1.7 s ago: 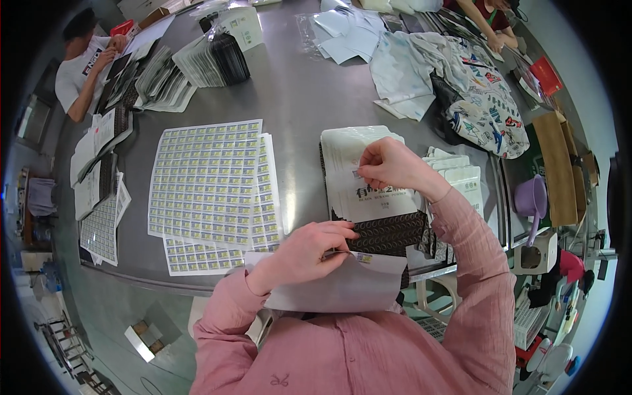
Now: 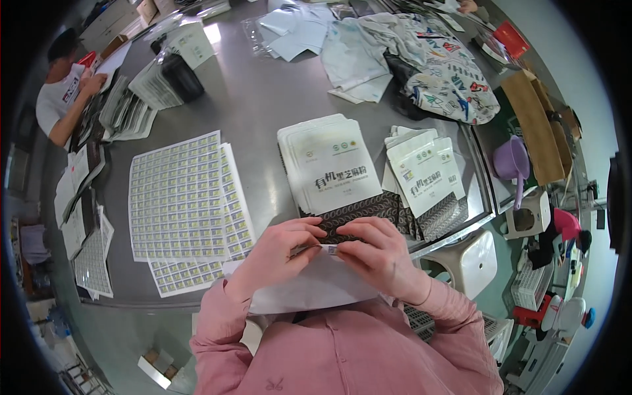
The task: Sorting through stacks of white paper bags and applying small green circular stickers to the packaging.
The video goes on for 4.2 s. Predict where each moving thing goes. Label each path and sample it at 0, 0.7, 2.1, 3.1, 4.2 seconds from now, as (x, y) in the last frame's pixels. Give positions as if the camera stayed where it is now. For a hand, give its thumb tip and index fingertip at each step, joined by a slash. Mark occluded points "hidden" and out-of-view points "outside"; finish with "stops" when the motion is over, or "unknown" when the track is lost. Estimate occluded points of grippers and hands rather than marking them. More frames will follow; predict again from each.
white and black paper bag: (341, 178) (341, 178) (392, 176) (426, 182) (426, 182)
small sticker: (332, 250) (321, 171) (371, 158) (407, 171) hidden
small sticker: hidden hidden hidden (346, 247) (317, 164)
left hand: (317, 250)/(318, 248) (317, 249)/(318, 246) (316, 249)/(316, 244) (302, 255)/(304, 250) (314, 245)/(312, 243)
right hand: (345, 257)/(346, 246) (322, 165)/(328, 168) (418, 176)/(425, 174) (362, 254)/(364, 248) (320, 161)/(326, 161)

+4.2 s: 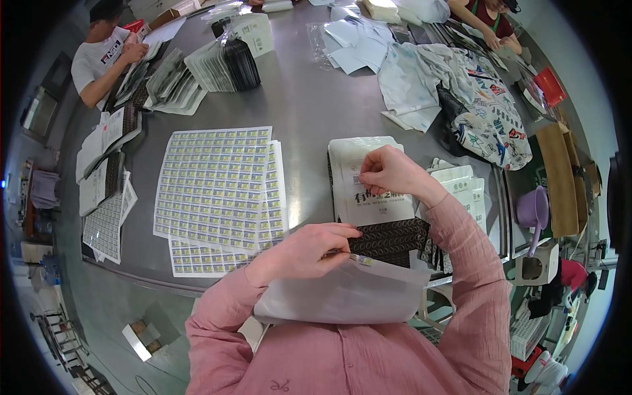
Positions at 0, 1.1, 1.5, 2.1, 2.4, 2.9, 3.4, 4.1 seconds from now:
white and black paper bag: (379, 200) (380, 201) (444, 209) (447, 204) (454, 213) (449, 203) stops
small sticker: (358, 180) (356, 181) (425, 189) (420, 182) (438, 189) (437, 188) (437, 188) hidden
small sticker: (365, 261) (364, 261) (364, 255) (366, 260) (368, 256) (374, 250) (388, 237) (351, 180)
left hand: (343, 256)/(342, 255) (343, 256)/(344, 254) (342, 253)/(343, 250) (346, 257)/(348, 252) (347, 252)/(350, 248) (334, 248)/(336, 242) (334, 250)/(336, 245) (342, 256)/(342, 254)
right hand: (362, 177)/(367, 179) (390, 205)/(412, 190) (471, 204)/(472, 205) (468, 199)/(462, 203) (458, 218)/(480, 193) (387, 258)/(389, 242) (398, 241)/(399, 237) (356, 177)/(360, 180)

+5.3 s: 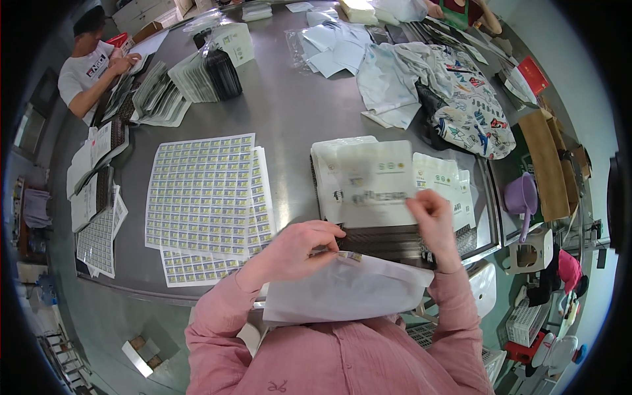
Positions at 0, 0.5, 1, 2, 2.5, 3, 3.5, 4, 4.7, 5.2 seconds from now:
white sticker backing sheet: (346, 290) (349, 283) (346, 281) (357, 286) (357, 289) (360, 291) (352, 288) (350, 286) (359, 284) (359, 284)
white and black paper bag: (379, 197) (447, 203) (447, 203) (447, 203) (447, 203) hidden hidden hidden hidden hidden
white and black paper bag: (329, 193) (329, 193) (329, 193) (329, 193) (358, 194) (406, 197) (429, 192) stops
small sticker: hidden hidden (368, 248) (336, 180) (338, 180) (386, 179) (425, 197) (425, 197) hidden hidden
small sticker: hidden hidden (354, 246) (358, 253) (358, 254) (360, 255) (357, 250) (367, 248) (335, 180) (332, 181)
right hand: (408, 202)/(412, 204) (386, 258)/(388, 239) (379, 252)/(379, 242) (339, 177)/(344, 180) (375, 205)/(395, 182) (438, 198)/(442, 198) (365, 261)/(370, 248) (377, 249)/(377, 243) (336, 176)/(341, 177) (333, 181)/(347, 175)

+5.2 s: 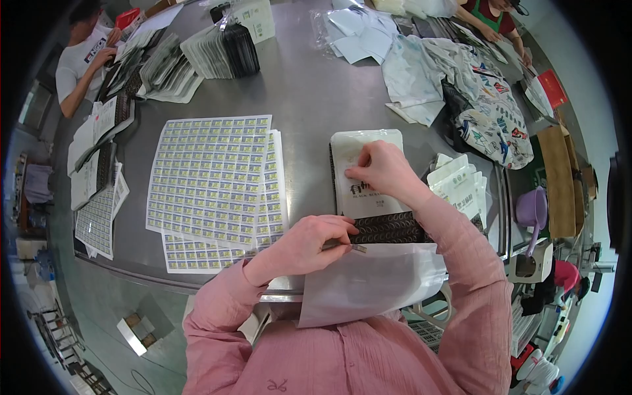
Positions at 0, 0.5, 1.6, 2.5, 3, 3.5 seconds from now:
white and black paper bag: (375, 191) (380, 190) (474, 211) stops
white and black paper bag: hidden hidden (373, 187) (373, 187) (375, 187) (406, 191)
small sticker: (359, 248) (357, 249) (382, 204) (353, 170) (351, 171) (380, 172)
right hand: (350, 174)/(365, 169) (388, 205)/(412, 188) (389, 207)/(390, 205) (362, 175)/(385, 166) (393, 200)/(414, 190) (438, 199)/(439, 193)

